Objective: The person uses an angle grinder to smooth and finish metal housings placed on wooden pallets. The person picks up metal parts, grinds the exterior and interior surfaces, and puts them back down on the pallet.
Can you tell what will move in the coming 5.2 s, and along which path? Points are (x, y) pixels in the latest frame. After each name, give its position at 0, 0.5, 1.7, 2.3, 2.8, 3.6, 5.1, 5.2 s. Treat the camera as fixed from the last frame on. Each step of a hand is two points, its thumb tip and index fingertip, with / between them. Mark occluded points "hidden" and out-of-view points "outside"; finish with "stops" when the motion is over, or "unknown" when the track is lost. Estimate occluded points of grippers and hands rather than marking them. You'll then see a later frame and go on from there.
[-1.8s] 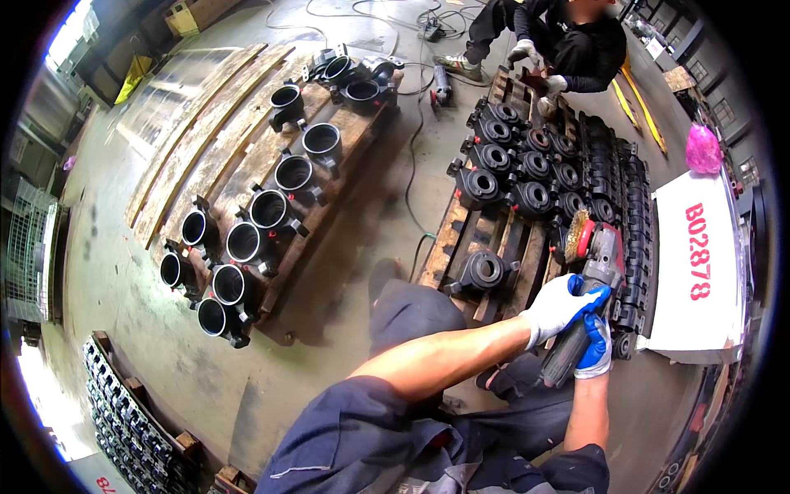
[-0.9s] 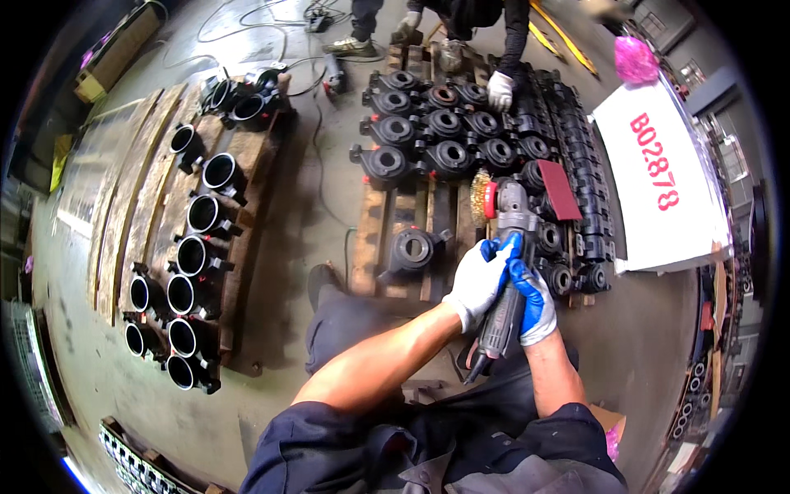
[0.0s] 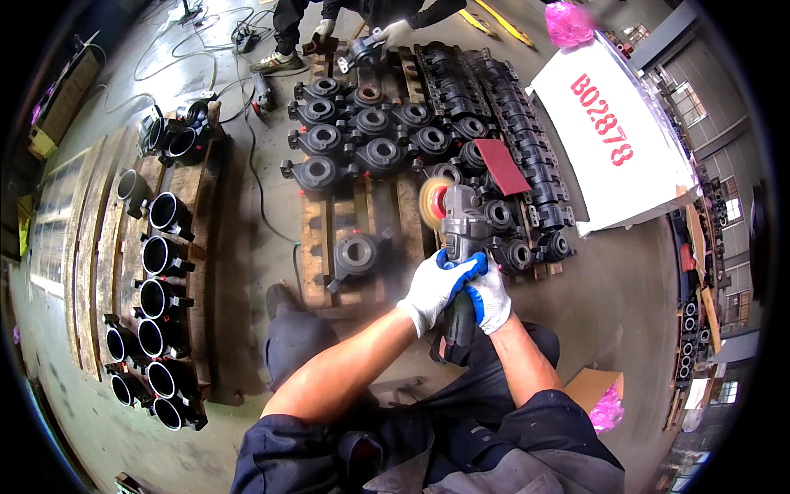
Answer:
angle grinder with wire brush: (462, 253) (443, 267) (387, 279) (390, 278) (385, 289) (402, 297) (384, 293) (389, 299)
left hand: (482, 261)/(473, 255) (462, 270)/(455, 265) (389, 272)/(391, 286) (394, 270)/(393, 284) (393, 283)/(392, 298) (410, 289)/(406, 302) (393, 287)/(390, 300) (397, 293)/(396, 308)
right hand: (464, 275)/(456, 245) (443, 278)/(434, 263) (383, 280)/(380, 276) (387, 273)/(380, 268) (389, 280)/(379, 280) (402, 289)/(394, 284) (381, 295)/(381, 283) (384, 302)/(385, 290)

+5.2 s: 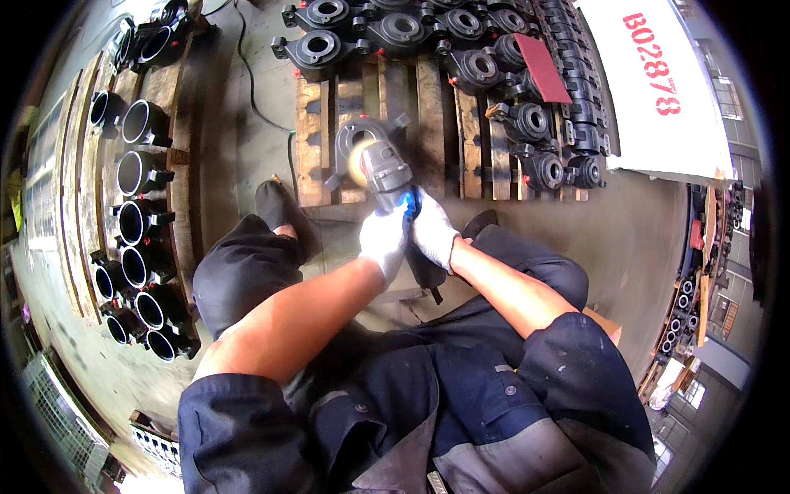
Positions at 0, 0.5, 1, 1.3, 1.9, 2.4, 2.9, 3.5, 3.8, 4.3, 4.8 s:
angle grinder with wire brush: (399, 201) (409, 208) (431, 182) (431, 181) (423, 190) (419, 192) (395, 173) (427, 184) (460, 164) (505, 153) (579, 158)
left hand: (409, 195)/(406, 211) (418, 202)/(412, 216) (444, 179)/(436, 186) (447, 178)/(439, 188) (434, 184)/(430, 195) (427, 185)/(425, 197) (393, 163)/(402, 175) (440, 182)/(436, 194) (460, 159)/(463, 170) (508, 173)/(505, 153) (391, 134)/(375, 106)
right hand: (393, 205)/(394, 189) (410, 202)/(401, 192) (434, 177)/(425, 171) (435, 175)/(426, 173) (433, 174)/(418, 175) (424, 178)/(410, 173) (388, 175)/(391, 167) (438, 172)/(425, 171) (453, 180)/(449, 157) (509, 169)/(496, 144) (583, 156)/(566, 133)

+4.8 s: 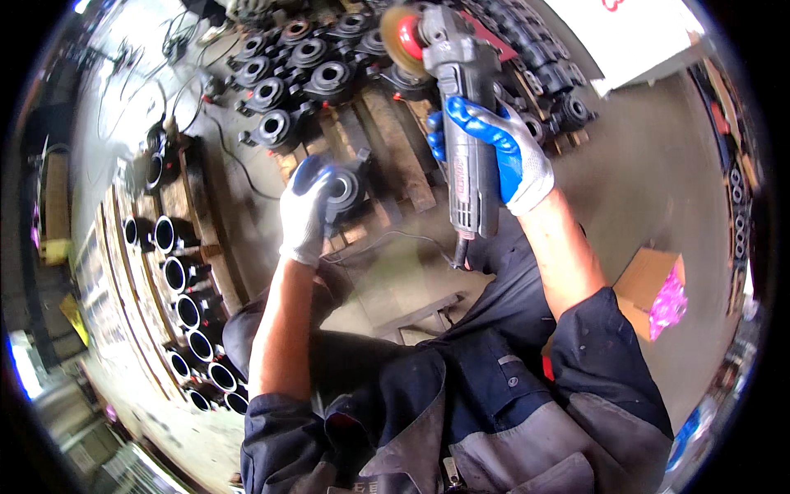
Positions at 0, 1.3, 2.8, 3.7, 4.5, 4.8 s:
angle grinder with wire brush: (467, 114) (511, 112) (507, 111) (495, 147) (441, 213) (432, 211)
black metal bearing housing: (341, 191) (313, 192) (353, 179) (345, 181) stops
left hand: (331, 177)/(318, 159) (321, 222)/(332, 222) (351, 199)/(351, 152) (421, 250)/(411, 209) (435, 211)/(449, 220) (426, 213)/(442, 222)
right hand: (461, 110)/(446, 98) (507, 111)/(484, 97) (505, 113)/(486, 101) (490, 154)/(479, 138) (430, 226)/(426, 208) (419, 225)/(416, 210)

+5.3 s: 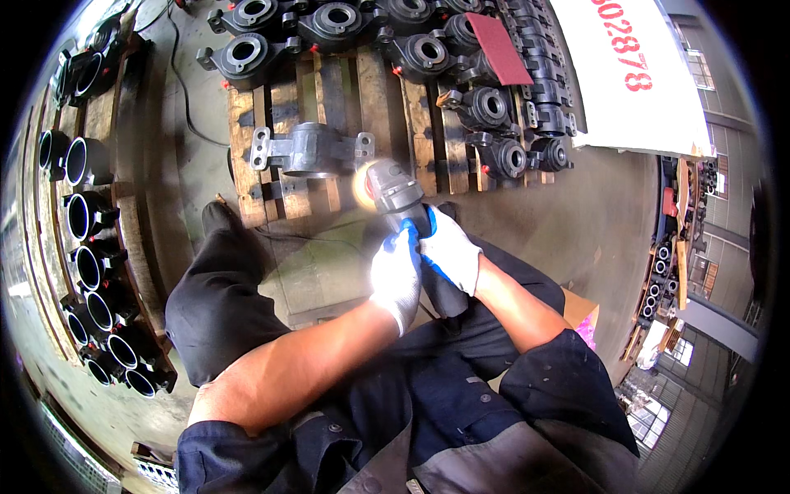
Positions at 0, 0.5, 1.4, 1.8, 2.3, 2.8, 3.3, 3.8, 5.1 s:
angle grinder with wire brush: (413, 225) (420, 200) (418, 222) (406, 231) (377, 244) (363, 227) (333, 219) (299, 208) (298, 170)
left hand: (405, 221)/(417, 235) (405, 192)/(424, 197) (405, 218)/(420, 226) (397, 231)/(407, 239) (370, 245)/(384, 253) (357, 236)/(374, 240) (318, 221)/(346, 219) (287, 204)/(312, 199) (276, 171)/(309, 161)
right hand: (403, 240)/(398, 217) (405, 195)/(401, 187) (399, 228)/(398, 212) (398, 246)/(387, 221) (368, 258)/(365, 230) (360, 245)/(355, 216) (328, 229)/(321, 208) (278, 207)/(276, 205) (279, 170)/(277, 177)

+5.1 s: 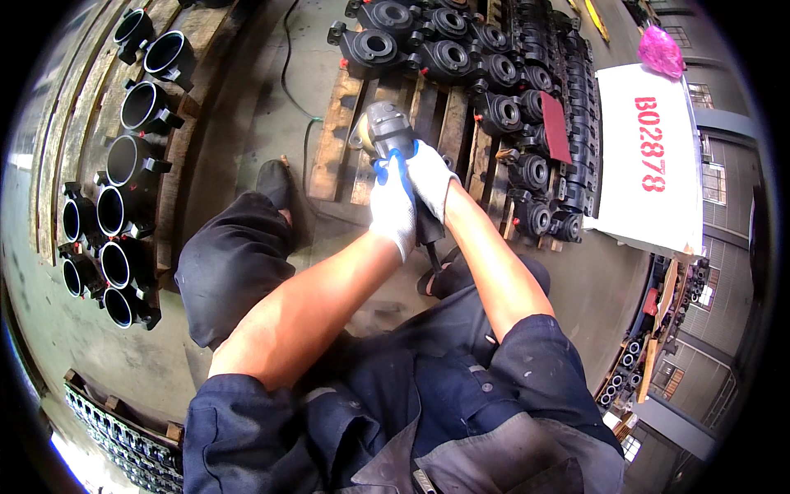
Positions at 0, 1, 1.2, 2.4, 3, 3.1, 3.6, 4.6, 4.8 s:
angle grinder with wire brush: (402, 159) (492, 171) (527, 188) (594, 240) (599, 232) (596, 233) (586, 235) (449, 185) (434, 171)
black metal bearing housing: (402, 150) (402, 150) (402, 150) (392, 148) (390, 135) (383, 123) (402, 133) stops
left hand: (390, 152)/(408, 158) (492, 191)/(487, 176) (510, 212)/(501, 188) (338, 161)/(355, 118) (352, 136)/(355, 122) (344, 142)/(340, 133) (378, 181)/(376, 144) (458, 183)/(459, 190) (443, 166)/(448, 169)
right hand: (387, 153)/(382, 158) (484, 172)/(482, 158) (524, 185)/(517, 178) (605, 236)/(591, 216) (607, 232)/(591, 214) (607, 233)/(590, 214) (593, 232)/(579, 214) (450, 176)/(440, 172) (437, 163)/(433, 158)

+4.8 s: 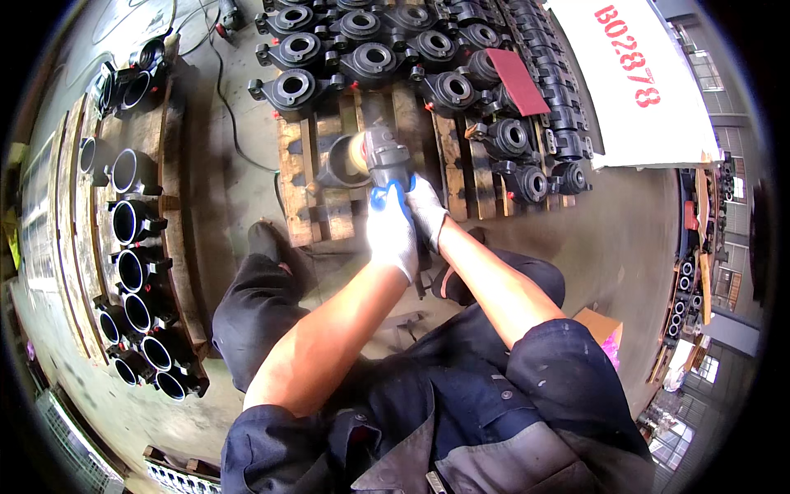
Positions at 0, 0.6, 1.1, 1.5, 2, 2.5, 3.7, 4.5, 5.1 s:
angle grinder with wire brush: (394, 188) (379, 197) (418, 234) (413, 200) (393, 229) (363, 226) (420, 236) (414, 169) (407, 181)
left hand: (395, 182)/(405, 181) (375, 199)/(387, 194) (423, 236)/(428, 244) (419, 202)/(425, 204) (396, 234)/(400, 234) (368, 228)/(377, 229) (430, 242)/(427, 249) (423, 173)/(421, 168) (418, 180)/(420, 180)
right hand: (396, 176)/(392, 173) (373, 195)/(376, 188) (415, 226)/(404, 217) (419, 188)/(405, 189) (387, 225)/(379, 216) (359, 225)/(353, 216) (425, 221)/(404, 224) (400, 169)/(400, 166) (421, 163)/(399, 172)

